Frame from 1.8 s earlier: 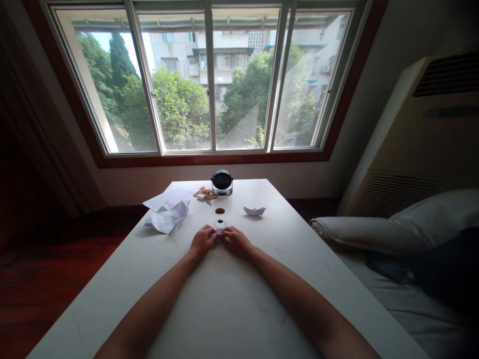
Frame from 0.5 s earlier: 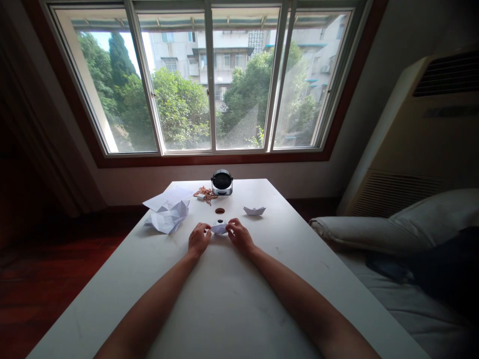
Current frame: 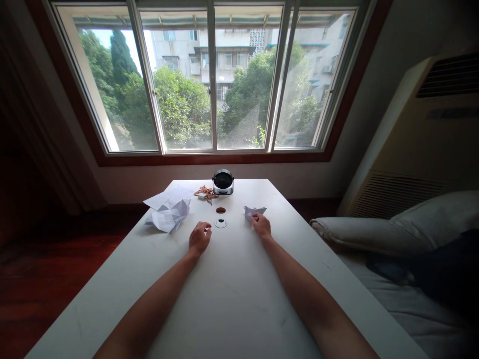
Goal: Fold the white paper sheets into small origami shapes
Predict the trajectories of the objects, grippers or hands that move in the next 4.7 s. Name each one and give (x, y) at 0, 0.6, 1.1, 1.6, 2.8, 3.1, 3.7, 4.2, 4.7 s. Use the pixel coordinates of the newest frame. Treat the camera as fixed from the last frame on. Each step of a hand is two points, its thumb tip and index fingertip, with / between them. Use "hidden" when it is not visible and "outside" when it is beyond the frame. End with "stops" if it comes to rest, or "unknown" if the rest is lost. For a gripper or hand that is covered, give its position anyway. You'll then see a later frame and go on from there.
small white paper boat: (250, 214) (260, 208) stops
small white paper boat: (257, 210) (268, 211) stops
creased white paper sheet: (172, 213) (173, 212) (172, 210) (172, 210) (219, 228) (221, 234) (220, 241) stops
left hand: (209, 230)/(211, 228) (187, 220)/(186, 216) (177, 222)/(173, 219) (174, 222)/(173, 223) (216, 239)/(216, 233) (219, 239)/(217, 234) (217, 240)/(216, 235) (216, 242)/(214, 229) (214, 241)/(215, 235)
right hand: (253, 218)/(252, 218) (264, 216)/(263, 212) (249, 220)/(245, 218) (246, 222)/(243, 221) (227, 231)/(224, 230) (229, 231)/(227, 233) (224, 242)/(221, 233) (221, 247)/(220, 229) (222, 243)/(223, 235)

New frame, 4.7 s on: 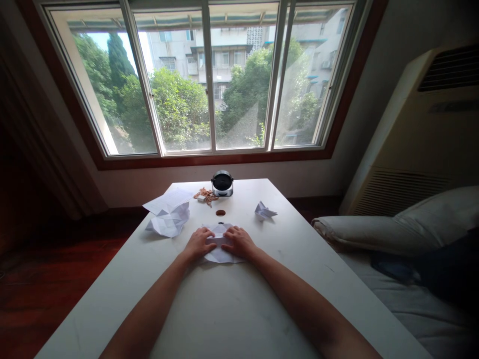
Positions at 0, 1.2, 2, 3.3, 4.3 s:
left hand: (214, 245)/(216, 238) (202, 227)/(201, 225) (220, 245)/(222, 235) (213, 242)/(223, 237) (219, 244)/(224, 238)
right hand: (223, 247)/(224, 238) (235, 227)/(237, 217) (228, 238)/(221, 233) (231, 237)/(231, 225) (231, 233)/(228, 229)

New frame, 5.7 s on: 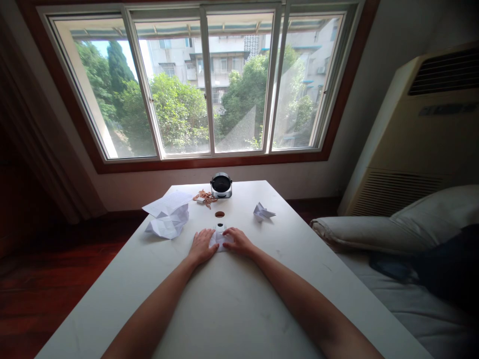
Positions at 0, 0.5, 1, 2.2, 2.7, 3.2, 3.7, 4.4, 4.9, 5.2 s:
creased white paper sheet: (219, 240) (216, 239) (213, 239) (220, 238) (217, 253) (215, 243) (211, 240) (210, 242) (215, 238) (215, 238)
left hand: (217, 245)/(216, 232) (212, 237)/(210, 226) (206, 230)/(205, 224) (216, 237)/(219, 239) (219, 237)/(216, 244) (211, 230)/(210, 236) (208, 228)/(208, 231) stops
right hand: (225, 245)/(223, 236) (225, 239)/(223, 235) (226, 240)/(224, 239) (225, 233)/(227, 237) (221, 241)/(224, 245) (229, 227)/(227, 229) (224, 231)/(222, 224) (219, 234)/(220, 219) (224, 230)/(225, 219) (221, 232)/(221, 224)

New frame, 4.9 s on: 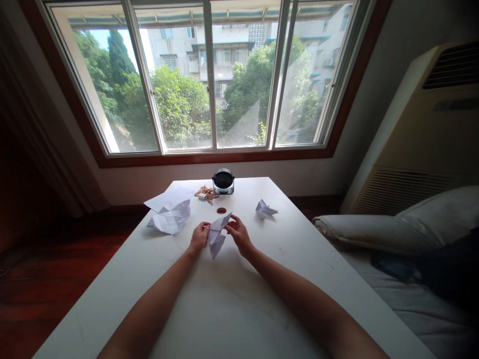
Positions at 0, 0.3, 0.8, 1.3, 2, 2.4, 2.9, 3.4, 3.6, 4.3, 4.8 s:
creased white paper sheet: (217, 234) (217, 234) (216, 232) (221, 234) (226, 237) (222, 242) (216, 237) (215, 235) (218, 237) (218, 232) (218, 236)
right hand: (226, 226)/(227, 216) (223, 228)/(224, 221) (222, 232)/(219, 226) (223, 230)/(221, 228) (226, 233)/(223, 232) (227, 235)/(222, 230) (228, 235)/(223, 232) (222, 238)/(220, 235) (225, 231)/(223, 232) (229, 230)/(227, 225) (224, 233)/(226, 231)

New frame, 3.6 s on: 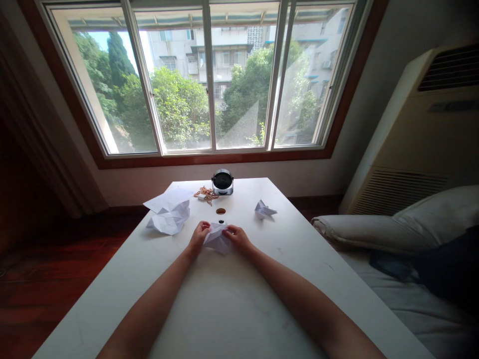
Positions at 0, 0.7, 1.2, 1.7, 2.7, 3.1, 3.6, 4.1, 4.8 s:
creased white paper sheet: (217, 237) (217, 233) (217, 237) (220, 241) (218, 244) (218, 245) (220, 241) (224, 245) (220, 230)
left hand: (212, 228)/(210, 226) (211, 227)/(212, 228) (213, 228)/(214, 228) (217, 231)/(218, 230) (215, 229)/(214, 234) (216, 230)/(215, 233) (215, 228)/(215, 233) (220, 233)/(221, 237) (214, 227)/(215, 229)
right hand: (224, 232)/(222, 233) (228, 231)/(226, 226) (223, 233)/(225, 231) (225, 231)/(226, 228) (224, 232)/(226, 236) (225, 232)/(224, 235) (228, 226)/(229, 231) (229, 226)/(229, 231) (229, 227)/(228, 223)

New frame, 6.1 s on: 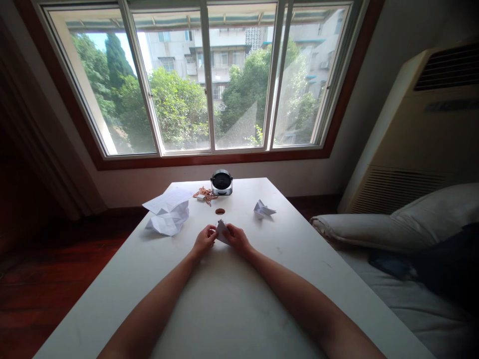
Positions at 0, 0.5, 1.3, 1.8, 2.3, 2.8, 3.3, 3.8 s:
creased white paper sheet: (222, 232) (227, 240) (226, 243) (226, 246) (224, 244) (223, 240) (222, 234) (221, 232)
left hand: (220, 233)/(218, 233) (224, 240)/(223, 244) (224, 238)/(226, 238) (224, 239)/(224, 243) (223, 238)/(223, 241) (220, 234)/(220, 238) (218, 231)/(217, 237) (216, 229)/(216, 235)
right hand: (224, 233)/(222, 232) (226, 229)/(229, 235) (225, 229)/(228, 234) (228, 225)/(230, 234) (229, 225)/(231, 233) (225, 228)/(225, 234) stops

